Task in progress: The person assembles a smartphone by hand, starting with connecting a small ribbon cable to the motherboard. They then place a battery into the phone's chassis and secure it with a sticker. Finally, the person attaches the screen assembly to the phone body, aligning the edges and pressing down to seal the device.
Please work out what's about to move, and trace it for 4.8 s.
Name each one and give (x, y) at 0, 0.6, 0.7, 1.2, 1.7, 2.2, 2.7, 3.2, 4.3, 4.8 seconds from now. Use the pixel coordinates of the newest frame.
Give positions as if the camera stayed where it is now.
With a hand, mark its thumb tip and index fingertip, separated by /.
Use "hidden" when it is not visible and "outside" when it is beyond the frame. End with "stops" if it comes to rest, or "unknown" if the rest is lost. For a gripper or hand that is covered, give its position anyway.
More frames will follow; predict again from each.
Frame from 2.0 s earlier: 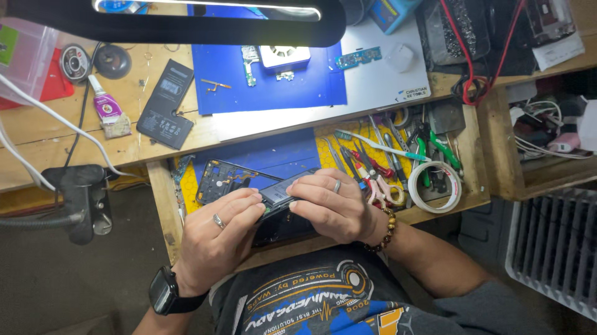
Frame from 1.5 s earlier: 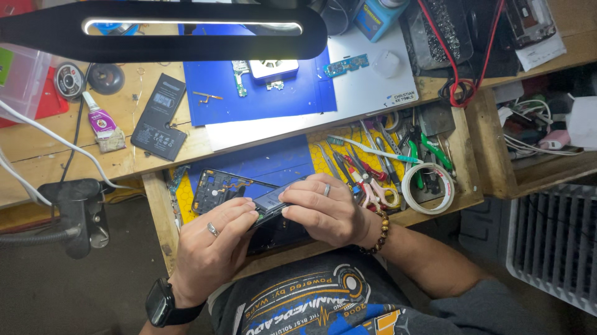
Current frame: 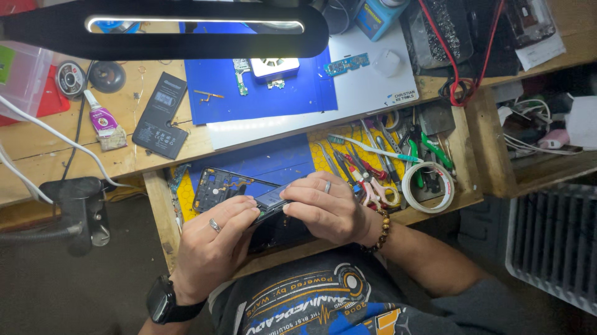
black smartphone with exposed battery: (271, 202) (270, 203) (268, 204) (263, 181) (266, 156) (271, 156) (273, 156) (275, 161) stops
left hand: (254, 223)/(254, 210) (256, 221)/(253, 210) (256, 221)/(252, 210) (253, 187)/(244, 180) (259, 162)/(249, 155) (263, 160)/(253, 151) (264, 160)/(256, 153) (264, 166)/(257, 157) stops
right hand: (294, 206)/(289, 203) (292, 203)/(287, 203) (290, 202)/(285, 203) (283, 179)/(279, 169) (287, 159)/(286, 145) (289, 158)/(289, 144) (289, 158)/(288, 145) (292, 162)/(293, 149) stops

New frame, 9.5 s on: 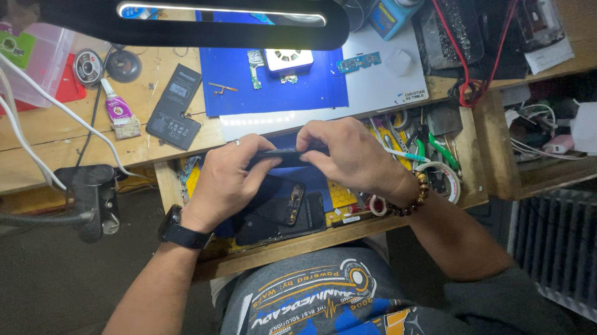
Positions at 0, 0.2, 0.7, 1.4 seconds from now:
black smartphone with exposed battery: (288, 155) (288, 156) (287, 155) (271, 188)
left hand: (276, 160)/(269, 151) (277, 161)/(269, 152) (275, 160)/(267, 152) (265, 194)/(256, 182)
right hand: (301, 157)/(303, 146) (302, 157)/(302, 146) (301, 156)/(302, 145) (291, 188)/(283, 173)

